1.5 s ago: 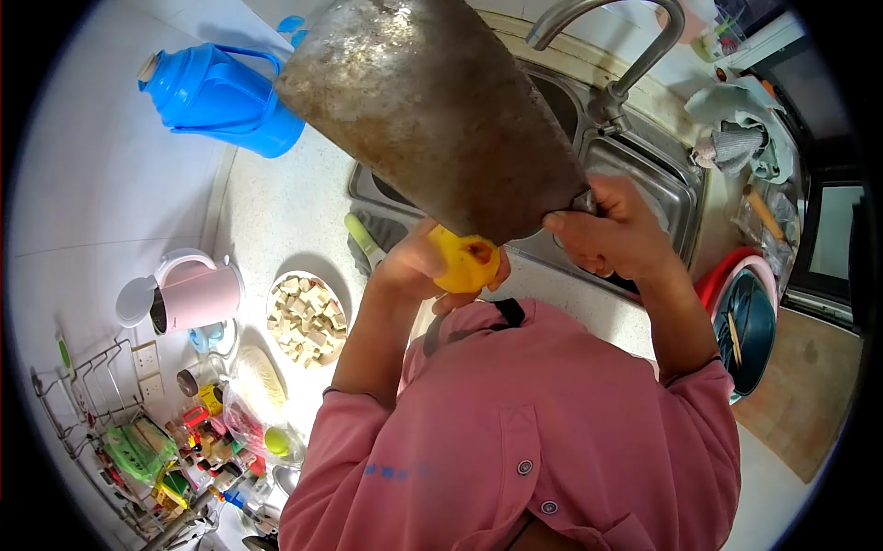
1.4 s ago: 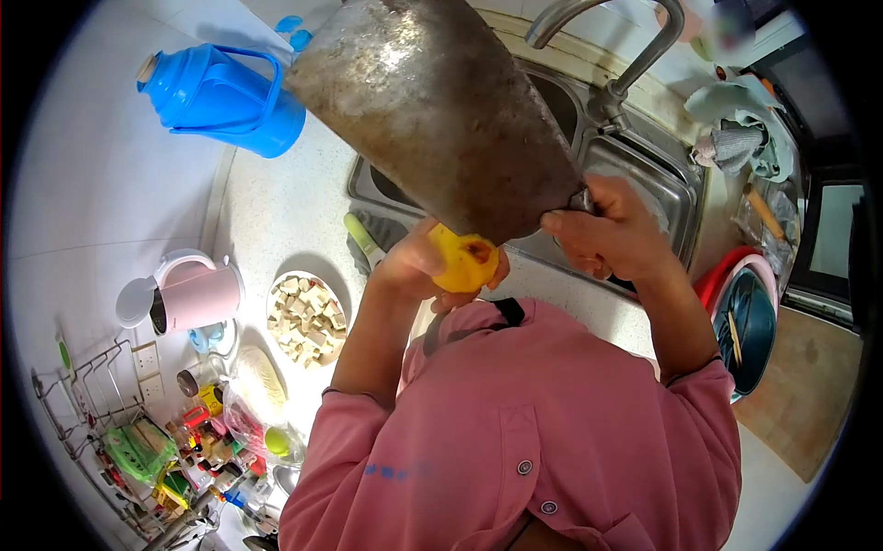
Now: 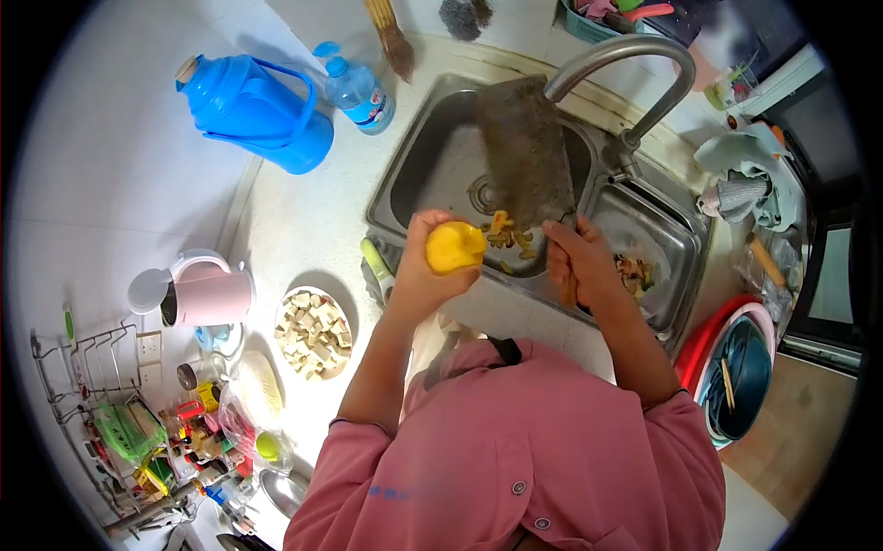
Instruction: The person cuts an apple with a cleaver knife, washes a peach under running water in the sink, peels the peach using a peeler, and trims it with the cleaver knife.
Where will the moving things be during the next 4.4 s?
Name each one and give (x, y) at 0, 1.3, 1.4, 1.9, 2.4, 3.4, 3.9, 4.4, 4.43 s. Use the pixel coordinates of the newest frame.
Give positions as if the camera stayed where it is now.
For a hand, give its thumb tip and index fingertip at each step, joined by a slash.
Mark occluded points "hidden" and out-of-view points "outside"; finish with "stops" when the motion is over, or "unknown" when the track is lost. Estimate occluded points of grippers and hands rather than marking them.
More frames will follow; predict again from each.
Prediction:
large metal cleaver: (527, 158) (560, 220) (558, 244) (565, 299) (587, 217) (377, 303) (336, 369) (341, 363) (342, 361)
peeled yellow peach: (454, 248) (444, 251) (432, 240) (581, 222) (429, 186) (320, 284) (322, 295) (316, 306) (315, 307)
left hand: (475, 269)/(452, 220) (455, 262)/(448, 226) (431, 245)/(450, 212) (570, 205)/(590, 208) (396, 172)/(453, 168) (346, 297)/(317, 253) (327, 301)/(311, 265) (310, 314)/(307, 283) (310, 314)/(306, 284)
right hand: (554, 221)/(551, 230) (628, 264)/(620, 249) (632, 271)/(623, 259) (625, 295)/(615, 282) (608, 287)/(611, 277) (451, 300)/(424, 285) (406, 324)/(371, 329) (402, 317)/(368, 319) (401, 315)/(367, 317)

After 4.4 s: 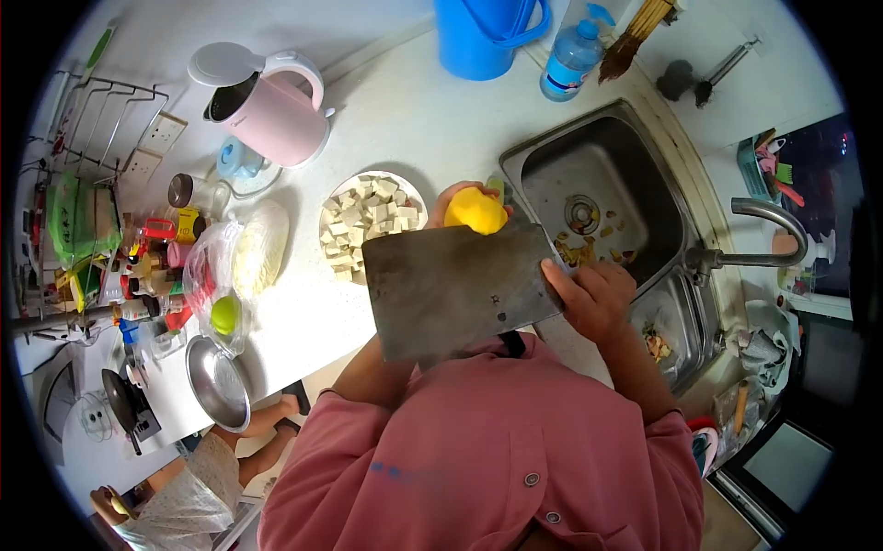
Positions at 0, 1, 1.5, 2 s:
large metal cleaver: (465, 288) (468, 262) (459, 205) (479, 148)
peeled yellow peach: (475, 215) hidden hidden (407, 223)
small yellow peach slice: hidden (444, 221) (454, 166) (477, 129)
left hand: (471, 219)/(475, 185) (451, 238)/(440, 202) (443, 235)/(428, 189) (422, 252)/(410, 191)
right hand: (560, 280)/(548, 264) (554, 266)/(536, 248) (554, 221)/(540, 198) (535, 173)/(527, 158)

